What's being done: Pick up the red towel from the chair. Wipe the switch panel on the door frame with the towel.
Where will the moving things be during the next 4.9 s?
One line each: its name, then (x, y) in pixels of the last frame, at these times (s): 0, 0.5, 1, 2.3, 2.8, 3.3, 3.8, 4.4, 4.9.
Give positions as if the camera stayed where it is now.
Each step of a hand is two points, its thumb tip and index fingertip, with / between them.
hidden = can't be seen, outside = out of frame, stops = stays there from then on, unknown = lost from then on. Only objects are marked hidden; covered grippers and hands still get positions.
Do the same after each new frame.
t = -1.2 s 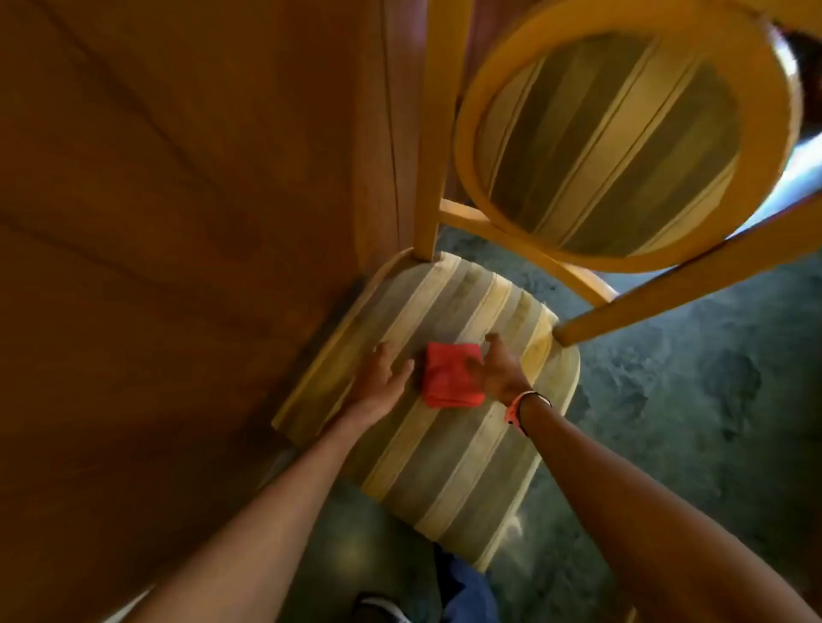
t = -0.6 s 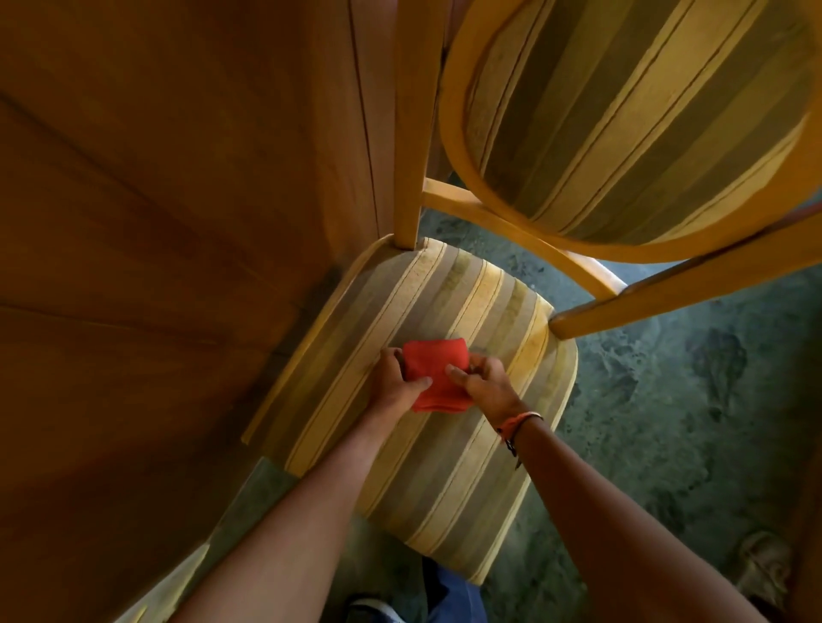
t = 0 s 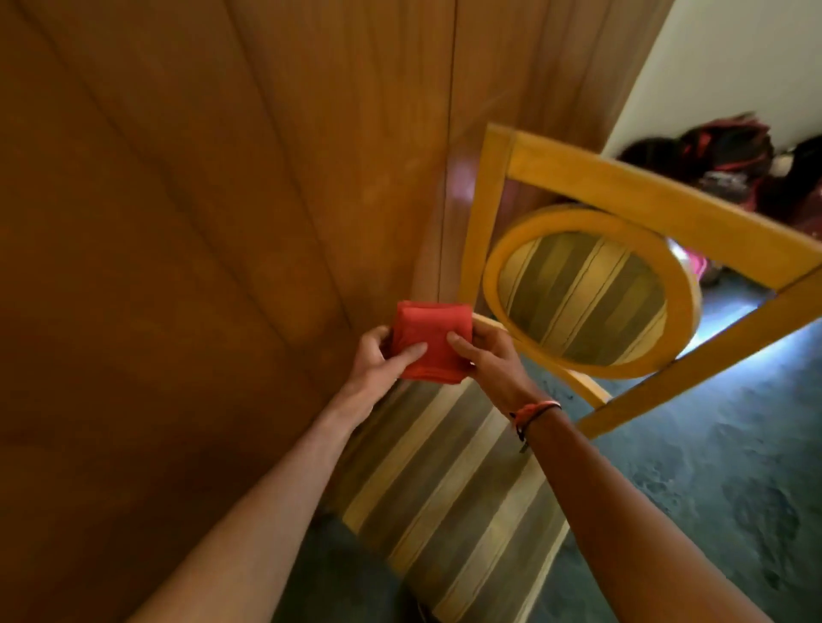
folded red towel: (433, 342) (41, 86) hidden hidden hidden hidden hidden hidden hidden
left hand: (427, 343)/(413, 331) (46, 131)/outside unknown
right hand: (449, 338)/(444, 326) (170, 101)/(170, 55) unknown

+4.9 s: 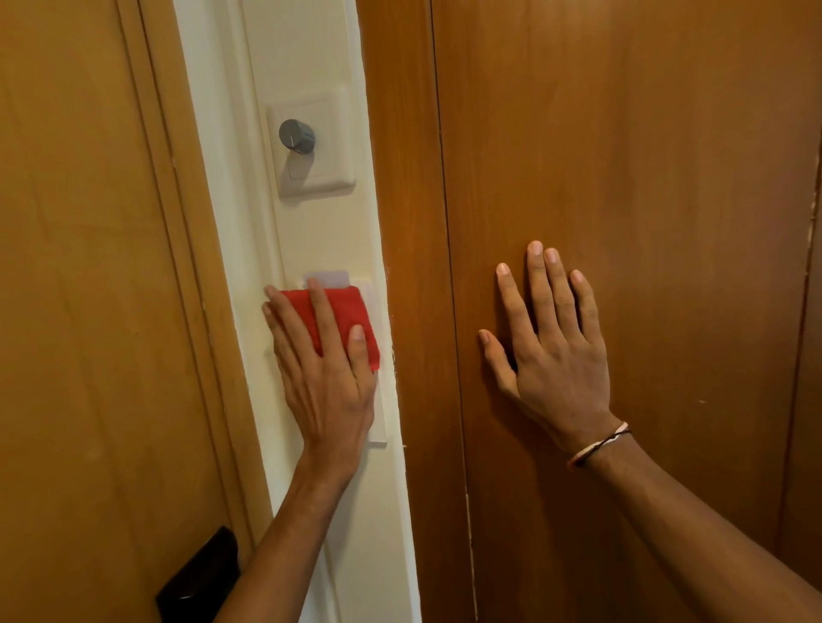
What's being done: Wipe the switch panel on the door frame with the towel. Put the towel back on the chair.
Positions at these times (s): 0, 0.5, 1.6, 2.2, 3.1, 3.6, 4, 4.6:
folded red towel: (330, 330) (359, 341) (340, 346) (316, 344) (354, 346) (360, 335) (370, 352) (699, 396)
left hand: (357, 326)/(305, 289) (398, 355)/(361, 304) (369, 349)/(323, 306) (339, 342)/(288, 298) (396, 346)/(351, 298) (358, 324)/(319, 271) (374, 341)/(299, 281) (680, 390)/(649, 342)
right hand: (488, 327)/(515, 261) (489, 327)/(516, 262) (487, 326)/(514, 262) (488, 326)/(515, 260) (488, 328)/(515, 262) (367, 365)/(390, 322) (400, 355)/(404, 345) (749, 400)/(738, 386)

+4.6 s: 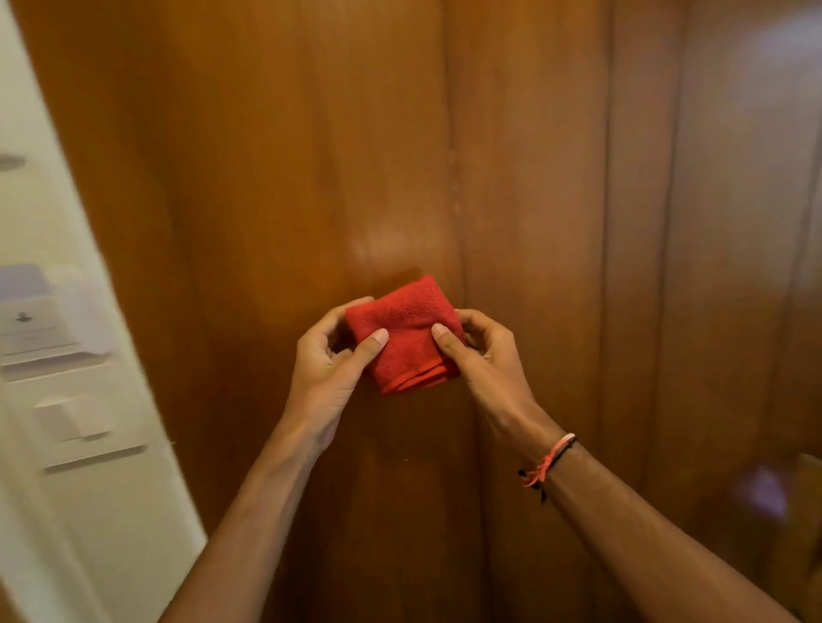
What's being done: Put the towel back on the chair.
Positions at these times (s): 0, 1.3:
folded red towel: (406, 334) outside
left hand: (385, 332)/(371, 299) outside
right hand: (436, 331)/(433, 322) outside

